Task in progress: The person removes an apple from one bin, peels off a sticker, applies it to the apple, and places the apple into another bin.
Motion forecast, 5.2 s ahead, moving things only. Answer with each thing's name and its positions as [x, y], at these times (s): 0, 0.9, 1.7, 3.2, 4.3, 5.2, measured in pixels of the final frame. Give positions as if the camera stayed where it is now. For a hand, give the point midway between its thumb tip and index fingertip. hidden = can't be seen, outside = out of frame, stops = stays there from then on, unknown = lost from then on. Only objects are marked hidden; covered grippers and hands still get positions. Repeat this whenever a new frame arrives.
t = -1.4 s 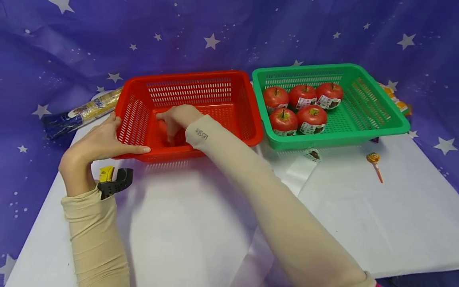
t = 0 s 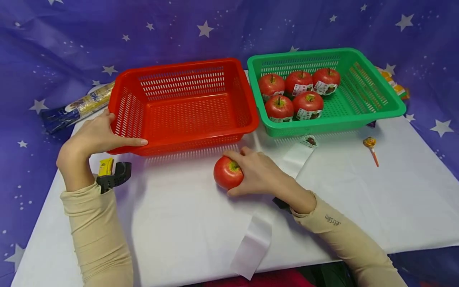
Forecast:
red apple: [229, 172] [230, 162] stops
white backing paper strip: [267, 210] [267, 210] [268, 206] [264, 207] [266, 212] [258, 199]
printed fruit sticker: [310, 141] [310, 141] hidden [292, 158] [285, 159] hidden
left hand: [133, 132] [197, 138] [286, 152] [286, 146] [284, 153] [282, 151]

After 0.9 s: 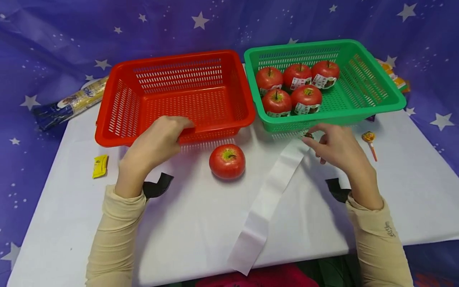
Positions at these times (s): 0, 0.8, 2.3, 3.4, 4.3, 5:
white backing paper strip: [268, 199] [263, 206] [259, 207] [262, 211] [254, 198] [252, 198]
printed fruit sticker: [308, 136] hidden [289, 154] [282, 155] hidden [311, 165]
left hand: [192, 135] [283, 148] [283, 143] [281, 149] [279, 147] [288, 152]

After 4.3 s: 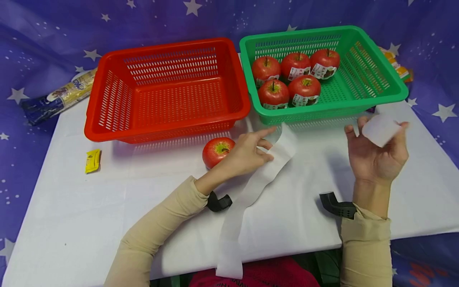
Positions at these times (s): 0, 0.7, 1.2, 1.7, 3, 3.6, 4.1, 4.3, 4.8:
red apple: [219, 154] [219, 154] [219, 154] [219, 154] [247, 146] stops
white backing paper strip: [247, 195] [246, 196] [301, 164] [340, 140] [349, 134] stops
printed fruit sticker: hidden [307, 161] [362, 136] [406, 115] [259, 146] [262, 148] [267, 139] [268, 142] [263, 136]
left hand: [275, 142] [285, 147] [280, 155] [282, 181] [252, 145] stops

